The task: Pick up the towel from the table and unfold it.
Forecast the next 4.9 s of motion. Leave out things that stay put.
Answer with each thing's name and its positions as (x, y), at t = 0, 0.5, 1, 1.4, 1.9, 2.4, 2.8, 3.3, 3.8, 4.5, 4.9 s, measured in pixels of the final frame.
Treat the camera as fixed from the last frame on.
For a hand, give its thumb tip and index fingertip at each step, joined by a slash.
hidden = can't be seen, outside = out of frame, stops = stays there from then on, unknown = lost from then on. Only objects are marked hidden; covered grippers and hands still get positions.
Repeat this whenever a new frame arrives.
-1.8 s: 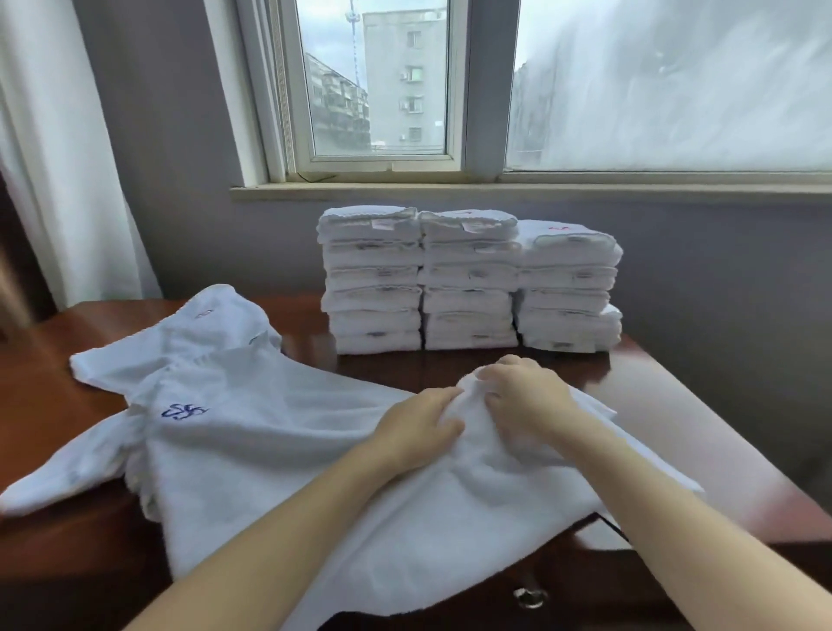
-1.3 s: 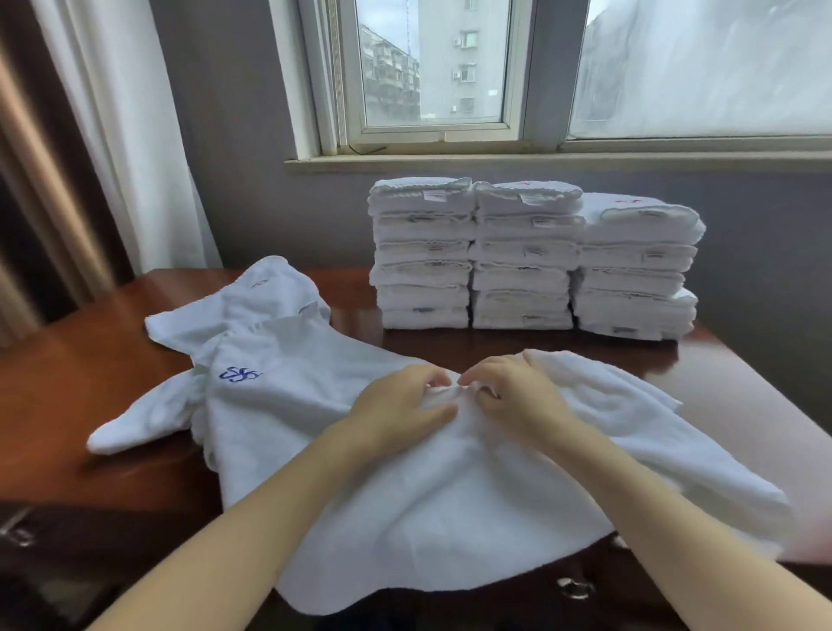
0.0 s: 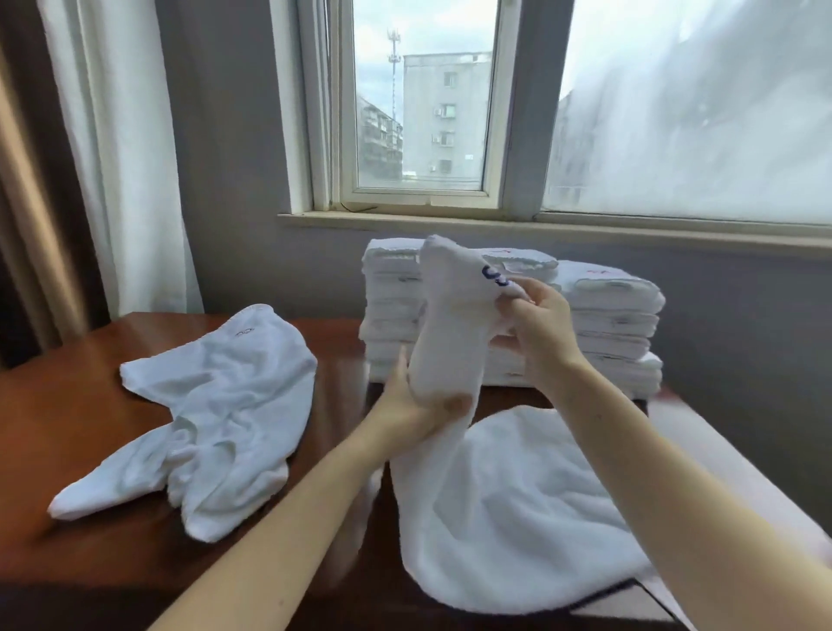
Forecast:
white towel with blue flower logo: (487, 475) (511, 443) (452, 354) (445, 479) (497, 517) (531, 519) (537, 486) (524, 486) (514, 527) (493, 520) (497, 515)
left hand: (479, 404)/(429, 341) (472, 387)/(477, 372) (396, 347)/(398, 331) (537, 491)/(526, 473) (537, 403)/(536, 407) (567, 455)/(582, 421) (564, 400)/(549, 415) (569, 381)/(581, 367) (557, 456)/(575, 440) (556, 441)/(557, 411) (555, 424)/(552, 431)
right hand: (505, 303)/(490, 283) (587, 322)/(585, 306) (561, 363)/(556, 335) (643, 403)/(635, 369) (617, 423)/(635, 459) (616, 447)/(614, 411) (712, 370)/(702, 354) (734, 433)/(714, 406) (606, 461)/(602, 432) (611, 456)/(597, 423) (668, 430)/(678, 460)

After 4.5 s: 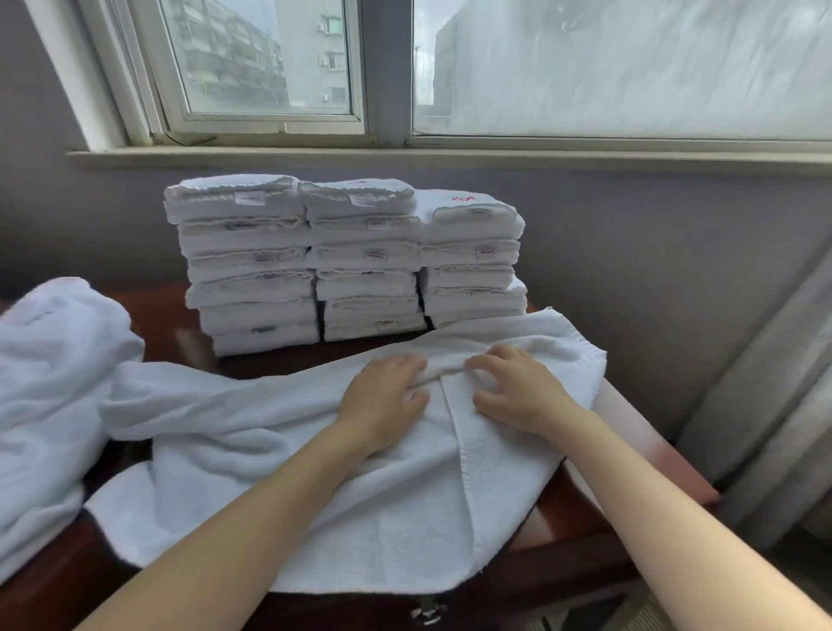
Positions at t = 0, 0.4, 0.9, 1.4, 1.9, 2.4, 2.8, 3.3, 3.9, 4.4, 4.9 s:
white towel with blue flower logo: (364, 481) (364, 477) (426, 486) (426, 452) (414, 441) (427, 454) (414, 480) (390, 472) (330, 483) (376, 479) (378, 482)
left hand: (423, 386)/(425, 355) (420, 370)/(422, 376) (483, 370)/(478, 354) (440, 349)/(426, 330) (456, 319)/(456, 316) (461, 328)/(481, 311) (520, 394)/(503, 394) (438, 377)/(450, 354) (383, 380)/(391, 353) (486, 417)/(488, 381) (510, 404)/(514, 406)
right hand: (477, 391)/(465, 360) (521, 358)/(530, 386) (601, 393)/(624, 453) (521, 333)/(507, 313) (501, 326)/(495, 327) (593, 273)/(578, 275) (607, 391)/(582, 386) (495, 380)/(483, 363) (469, 362)/(458, 352) (539, 373)/(544, 348) (586, 346)/(568, 345)

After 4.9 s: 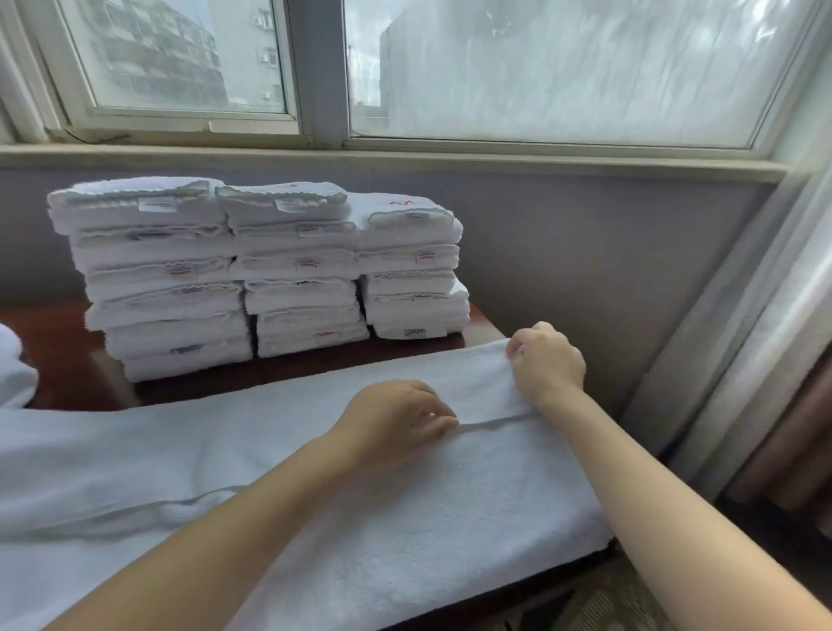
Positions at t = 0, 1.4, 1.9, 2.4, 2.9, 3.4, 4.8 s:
white towel with blue flower logo: (318, 507) (236, 460) (199, 494) (199, 500) (172, 503) (124, 520) (102, 531)
crumpled white towel with red logo: (13, 371) (13, 371) (13, 371) (13, 371) (13, 371) (13, 371) outside
left hand: (452, 413)/(456, 414) outside outside/(2, 397) outside outside outside outside
right hand: (525, 347)/(509, 347) (7, 423)/outside (56, 355)/(30, 347) (65, 334)/(38, 295) outside outside outside

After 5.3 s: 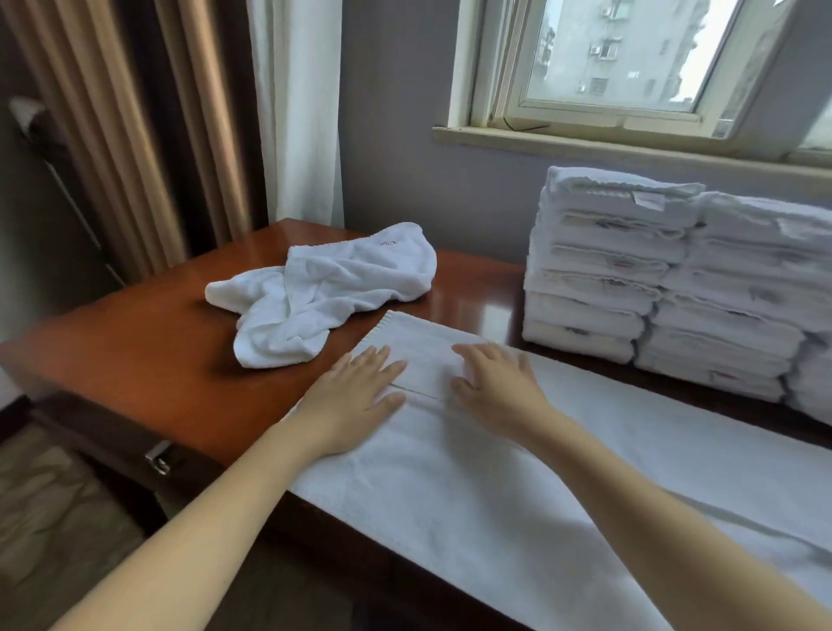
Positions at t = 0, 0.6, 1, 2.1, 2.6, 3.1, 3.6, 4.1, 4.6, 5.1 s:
white towel with blue flower logo: (546, 468) (643, 548) (653, 563) (660, 508) (596, 448) (581, 446) (659, 476) (670, 498) (737, 531) (775, 525)
left hand: (401, 391)/(403, 352) (399, 497)/(412, 454) (361, 537)/(380, 487) (360, 347)/(362, 341) (397, 334)/(398, 328) (378, 352)/(401, 346) (507, 382)/(524, 382) (767, 555)/(801, 549) outside outside/(820, 503)
right hand: (458, 375)/(455, 343) (455, 524)/(459, 461) (454, 596)/(427, 505) (563, 393)/(550, 392) (550, 366)/(539, 369) (536, 378)/(528, 379) (602, 425)/(590, 387) outside outside outside

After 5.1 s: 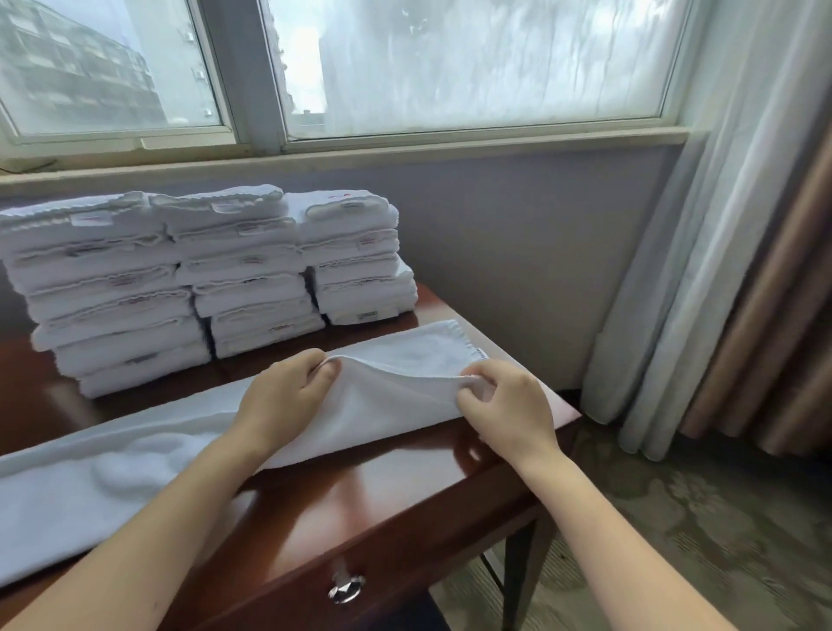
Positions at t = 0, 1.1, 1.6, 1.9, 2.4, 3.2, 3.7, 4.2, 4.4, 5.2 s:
white towel with blue flower logo: (286, 423) (285, 419) (267, 422) (239, 439) (235, 441) (178, 456) (220, 431) (287, 405) (307, 402) (316, 403)
left hand: (332, 360)/(312, 387) (333, 342)/(330, 342) (324, 379)/(331, 350) (312, 387)/(307, 357) (40, 480)/(35, 441) outside outside (188, 326)/(207, 352) (194, 347)/(221, 358) (159, 424)/(157, 391)
right hand: (469, 390)/(459, 386) (475, 320)/(462, 305) (347, 369)/(339, 347) (332, 367)/(335, 334) (78, 471)/(79, 430) outside/(4, 466) outside (164, 340)/(151, 373) (233, 388)/(228, 366) (189, 425)/(202, 386)

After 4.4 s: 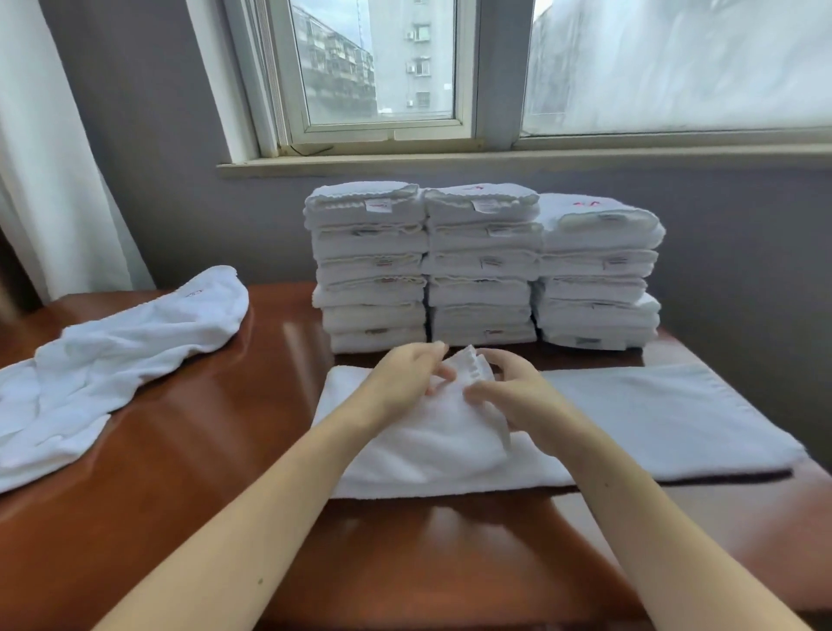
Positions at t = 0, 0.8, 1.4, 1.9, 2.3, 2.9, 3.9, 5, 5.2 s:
white towel with blue flower logo: (533, 429) (533, 428) (471, 434) (435, 441) (422, 440) (427, 442) (406, 432) (324, 450) (329, 448)
left hand: (440, 342)/(455, 356) (391, 400)/(388, 367) (321, 413)/(322, 378) (406, 410)/(405, 374) (565, 420)/(560, 385) (589, 421)/(591, 385) (441, 347)/(446, 346) (292, 381)/(313, 357) (298, 385)/(314, 368)
right hand: (464, 390)/(457, 365) (415, 410)/(424, 373) (350, 423)/(377, 380) (457, 412)/(469, 378) (593, 403)/(593, 371) (618, 404)/(626, 378) (514, 323)/(528, 267) (331, 423)/(345, 377) (332, 419)/(342, 377)

